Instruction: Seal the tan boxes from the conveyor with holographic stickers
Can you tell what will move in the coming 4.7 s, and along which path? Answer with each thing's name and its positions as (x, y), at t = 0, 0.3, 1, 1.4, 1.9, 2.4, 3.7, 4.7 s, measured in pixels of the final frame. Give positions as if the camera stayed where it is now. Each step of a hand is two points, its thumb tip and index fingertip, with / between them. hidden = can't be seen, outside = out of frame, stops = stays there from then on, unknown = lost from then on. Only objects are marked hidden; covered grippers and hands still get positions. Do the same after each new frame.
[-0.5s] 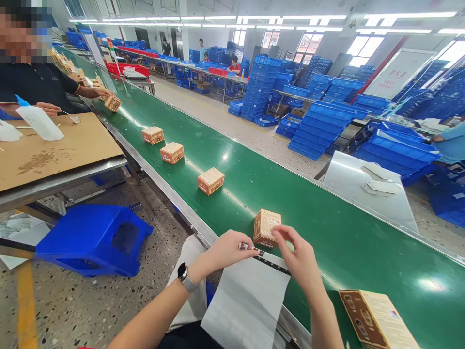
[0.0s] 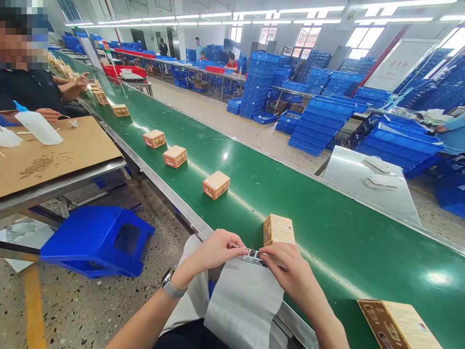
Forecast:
nearly empty white sticker backing sheet: (244, 299) (242, 294) (234, 277) (237, 285) (242, 293) (249, 301) (242, 288) (240, 278)
left hand: (249, 251)/(245, 257) (246, 243)/(242, 249) (233, 222)/(232, 225) (241, 232)/(240, 234) (251, 240)/(248, 244) (261, 249)/(258, 253) (246, 244)/(237, 257) (238, 222)/(235, 229)
right hand: (264, 257)/(260, 255) (264, 254)/(258, 253) (270, 208)/(267, 208) (245, 194)/(245, 198) (254, 200)/(254, 203) (263, 207)/(264, 211) (260, 255)/(254, 253) (243, 191)/(242, 195)

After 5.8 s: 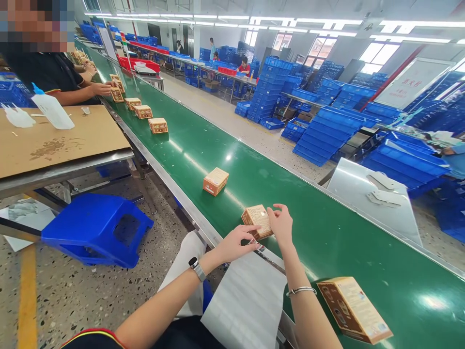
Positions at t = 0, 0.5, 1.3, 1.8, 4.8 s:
nearly empty white sticker backing sheet: (246, 301) (247, 292) (230, 269) (234, 279) hidden
left hand: (262, 247)/(257, 252) (253, 238)/(238, 249) (234, 217)/(230, 223) (243, 226)/(239, 235) unknown
right hand: (269, 205)/(272, 206) (259, 241)/(255, 239) (252, 193)/(251, 196) (251, 198)/(250, 201) unknown

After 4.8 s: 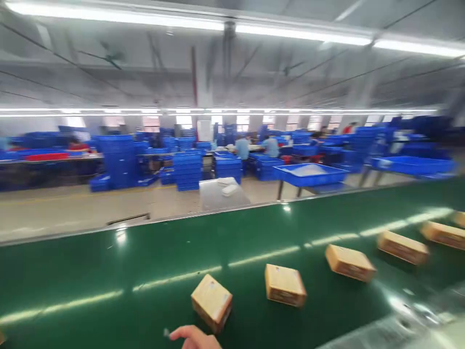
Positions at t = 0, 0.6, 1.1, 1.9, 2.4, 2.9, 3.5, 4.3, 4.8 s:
tan printed box: hidden hidden hidden outside outside outside outside outside (219, 308)

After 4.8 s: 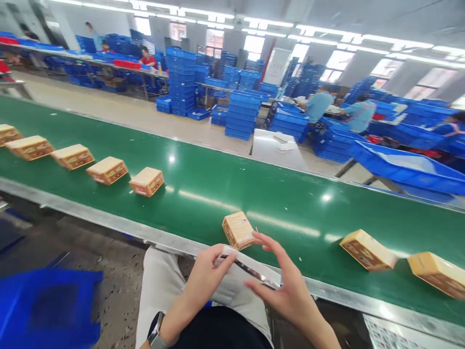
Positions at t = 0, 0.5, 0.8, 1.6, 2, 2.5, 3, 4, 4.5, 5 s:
nearly empty white sticker backing sheet: (248, 267) outside hidden outside outside hidden hidden hidden hidden hidden
full holographic sticker sheet: outside outside outside hidden hidden outside (261, 270) (261, 243) (239, 218) (232, 188)

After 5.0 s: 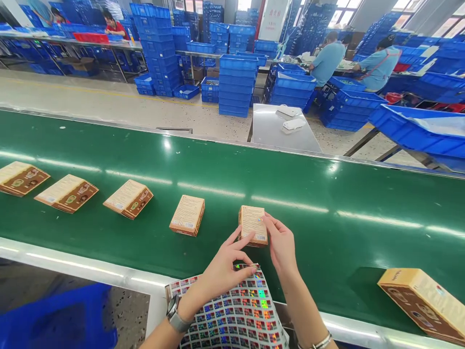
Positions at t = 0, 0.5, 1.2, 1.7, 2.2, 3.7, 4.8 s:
full holographic sticker sheet: (229, 315) (227, 311) (231, 327) (223, 303) (244, 302) (239, 327) (250, 295)
left hand: (256, 271)/(258, 276) (260, 275)/(261, 280) (242, 278)/(240, 277) (233, 261)/(235, 262) (251, 265)/(252, 268) (235, 275)/(241, 285) (255, 244)/(255, 255)
right hand: (264, 216)/(261, 217) (267, 216)/(271, 217) (248, 268)/(240, 266) (260, 229)/(257, 227) (263, 216)/(261, 215) (249, 279)/(243, 273) (269, 211)/(265, 212)

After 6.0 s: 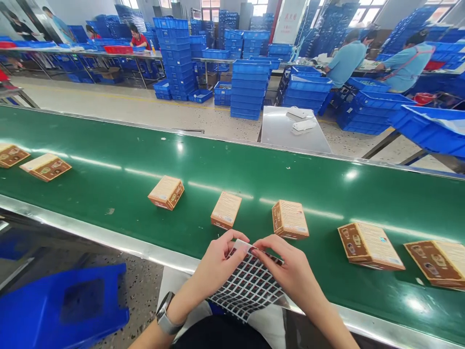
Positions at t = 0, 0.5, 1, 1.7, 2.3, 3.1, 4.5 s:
full holographic sticker sheet: (247, 284) (236, 286) (246, 284) (258, 290) (252, 285) (230, 278) (254, 282)
left hand: (247, 244)/(247, 250) (237, 237)/(230, 255) (251, 249)/(247, 259) (271, 254)/(265, 264) (250, 247)/(250, 257) (241, 238)/(238, 250) (248, 244)/(247, 247)
right hand: (256, 253)/(254, 255) (251, 251)/(246, 253) (265, 207)/(262, 207) (282, 206)/(290, 202) (260, 254)/(258, 247) (260, 202)/(256, 201) (269, 265)/(269, 263)

